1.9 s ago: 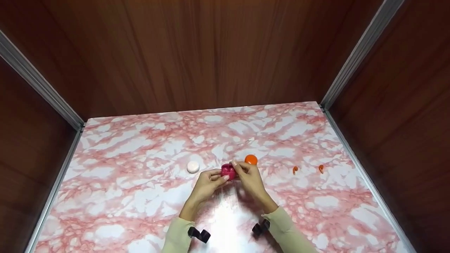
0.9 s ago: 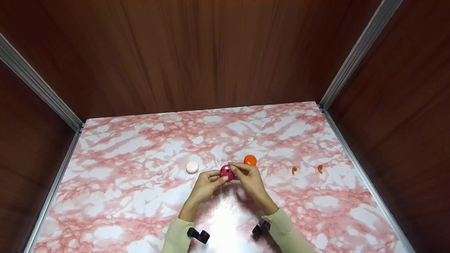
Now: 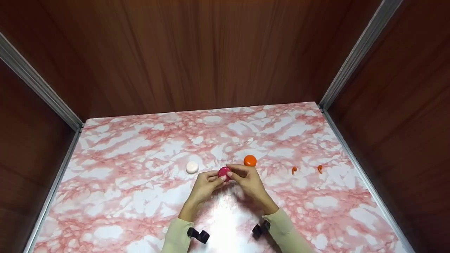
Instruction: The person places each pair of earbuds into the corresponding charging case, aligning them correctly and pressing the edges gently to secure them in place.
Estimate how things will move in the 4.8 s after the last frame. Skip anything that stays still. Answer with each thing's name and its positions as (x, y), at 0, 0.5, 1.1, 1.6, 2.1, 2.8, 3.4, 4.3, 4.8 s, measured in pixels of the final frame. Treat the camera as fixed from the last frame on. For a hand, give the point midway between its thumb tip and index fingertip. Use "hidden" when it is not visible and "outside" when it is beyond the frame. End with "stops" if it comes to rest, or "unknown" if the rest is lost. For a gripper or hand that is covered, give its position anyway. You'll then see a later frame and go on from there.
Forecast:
magenta earbud charging case: (224, 172) (222, 169) (219, 166) stops
left hand: (229, 172) (227, 170) (223, 166) (224, 167) (223, 165) (223, 164) (220, 164) (231, 157) (241, 156)
right hand: (230, 167) (229, 164) (226, 160) (225, 158) (225, 156) (225, 157) (227, 155) (256, 146) (263, 150)

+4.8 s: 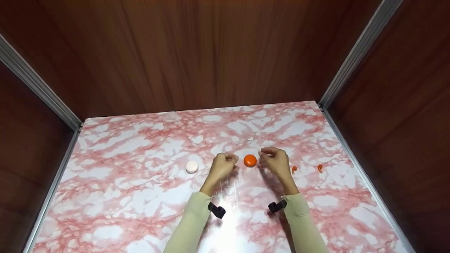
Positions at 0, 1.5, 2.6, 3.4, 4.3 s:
orange earbud charging case: (250, 161) (248, 161) (241, 164) (235, 171) (232, 175)
left hand: (241, 155) (248, 159) (243, 163) (241, 171) (237, 174)
right hand: (263, 149) (255, 155) (250, 161) (242, 166) (237, 167)

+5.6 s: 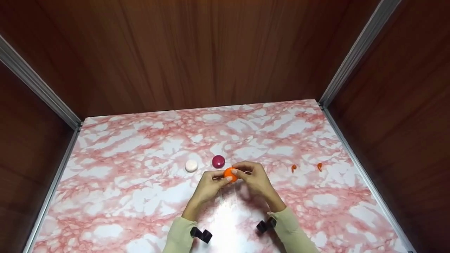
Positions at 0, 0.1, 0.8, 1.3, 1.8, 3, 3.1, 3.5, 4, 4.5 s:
right hand: (235, 166) (235, 167) (238, 164) (238, 163) (246, 161) (282, 157) (285, 157) (291, 166) (295, 169) (296, 168)

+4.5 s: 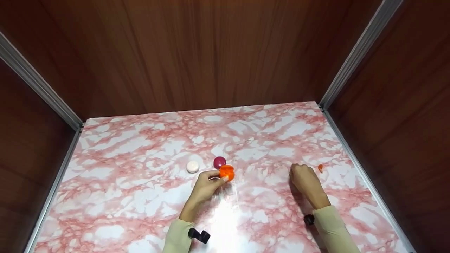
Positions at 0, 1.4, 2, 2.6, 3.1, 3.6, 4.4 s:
orange earbud: hidden hidden hidden (259, 162) (246, 162) (238, 165) (233, 167)
right hand: (297, 169) (293, 165) (276, 159) (262, 159) (250, 159) (241, 162) (236, 163)

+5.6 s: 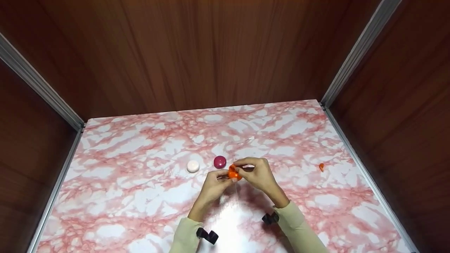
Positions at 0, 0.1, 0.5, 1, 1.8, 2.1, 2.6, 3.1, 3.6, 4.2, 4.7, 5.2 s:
right hand: (237, 165) (237, 165) (237, 166) (242, 163) (280, 155) (293, 154) (308, 154) (320, 165) (321, 168) (322, 168) (324, 164) (324, 163)

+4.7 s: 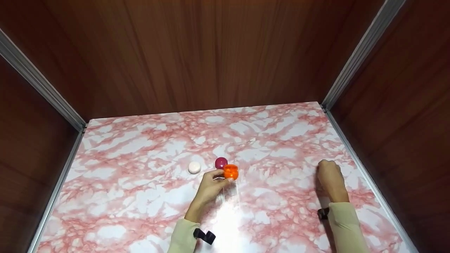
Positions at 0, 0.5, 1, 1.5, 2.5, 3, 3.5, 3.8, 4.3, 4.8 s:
orange earbud: hidden hidden hidden hidden (270, 159) (254, 162) (244, 163) (241, 164) (239, 166) (239, 168)
right hand: (325, 166) (325, 165) (324, 166) (312, 162) (275, 154) (260, 156) (249, 159) (246, 160) (243, 162) (243, 165)

